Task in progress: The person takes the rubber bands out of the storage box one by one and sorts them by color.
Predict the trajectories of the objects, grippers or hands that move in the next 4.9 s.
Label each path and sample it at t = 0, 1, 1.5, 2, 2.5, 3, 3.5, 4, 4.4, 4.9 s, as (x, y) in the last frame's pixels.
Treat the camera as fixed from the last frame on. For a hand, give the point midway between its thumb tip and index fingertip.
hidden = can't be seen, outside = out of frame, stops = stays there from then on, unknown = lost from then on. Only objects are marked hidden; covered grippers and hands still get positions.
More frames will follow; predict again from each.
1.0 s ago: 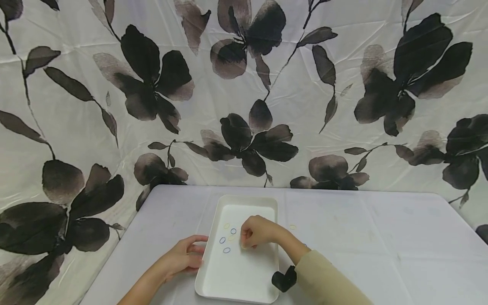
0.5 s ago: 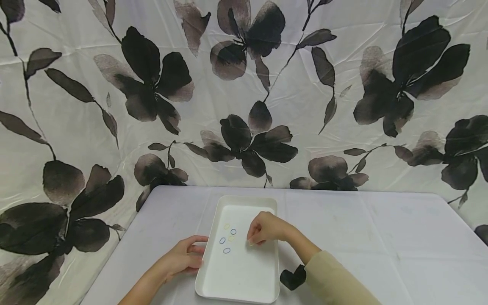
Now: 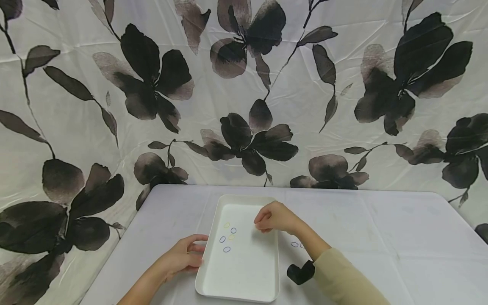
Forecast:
yellow rubber band: (256, 230) (280, 218) (293, 217) (298, 219) (300, 225) stops
right hand: (249, 225) (272, 212) (284, 210) (290, 214) (292, 220) (291, 223) (292, 224) (295, 223) (293, 218) (287, 214)

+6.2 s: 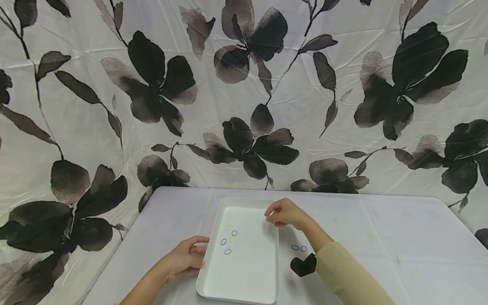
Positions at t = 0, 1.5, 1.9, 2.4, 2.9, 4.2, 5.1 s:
blue rubber band: (227, 252) (227, 252) (227, 252) (228, 252) (228, 253) (242, 243) (256, 237)
right hand: (259, 217) (229, 240) (224, 246) (222, 248) (223, 250) (236, 241) (250, 235)

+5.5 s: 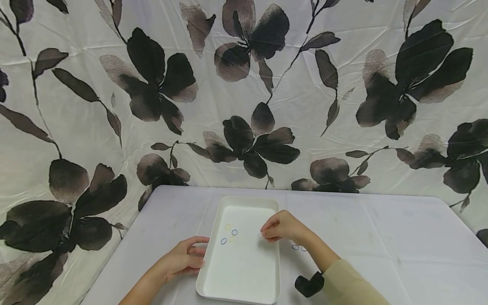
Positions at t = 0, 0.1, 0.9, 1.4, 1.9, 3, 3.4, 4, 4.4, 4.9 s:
blue rubber band: (261, 235) (262, 235) (275, 235) (287, 237) (297, 240) (313, 249) stops
right hand: (255, 233) (256, 232) (269, 233) (279, 233) (289, 236) (304, 245) (304, 246) (305, 240) (300, 229) (288, 222)

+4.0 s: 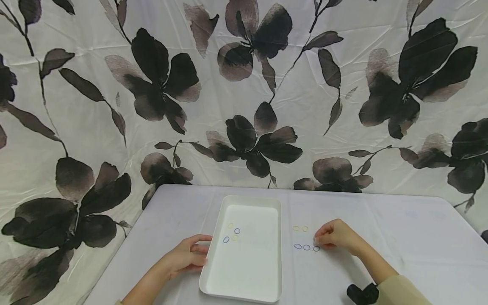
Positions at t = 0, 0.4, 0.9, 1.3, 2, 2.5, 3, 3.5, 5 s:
right hand: (307, 239) (302, 228) (291, 221) (283, 217) (270, 214) (254, 219) (243, 228) (233, 237) (234, 235)

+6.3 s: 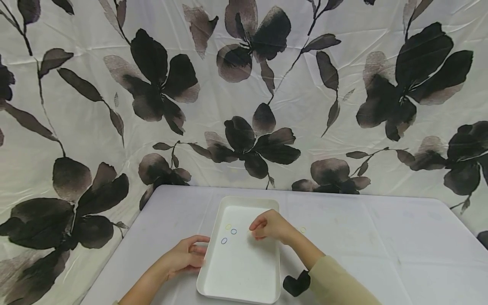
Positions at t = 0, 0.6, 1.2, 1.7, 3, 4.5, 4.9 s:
yellow rubber band: (251, 233) (260, 228) (277, 225) (291, 223) (312, 230) stops
right hand: (245, 231) (254, 226) (271, 223) (284, 221) (304, 229) (285, 210) (273, 208)

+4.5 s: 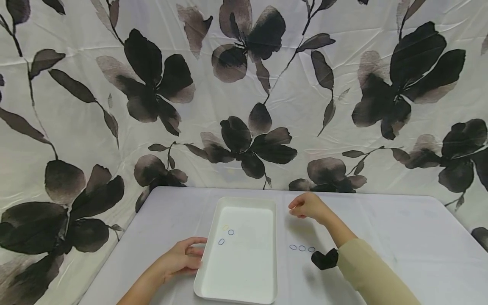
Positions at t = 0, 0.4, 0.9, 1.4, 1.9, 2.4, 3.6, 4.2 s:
right hand: (282, 210) (270, 209) (258, 212) (248, 220) (238, 224) (229, 228) (228, 230) (227, 225)

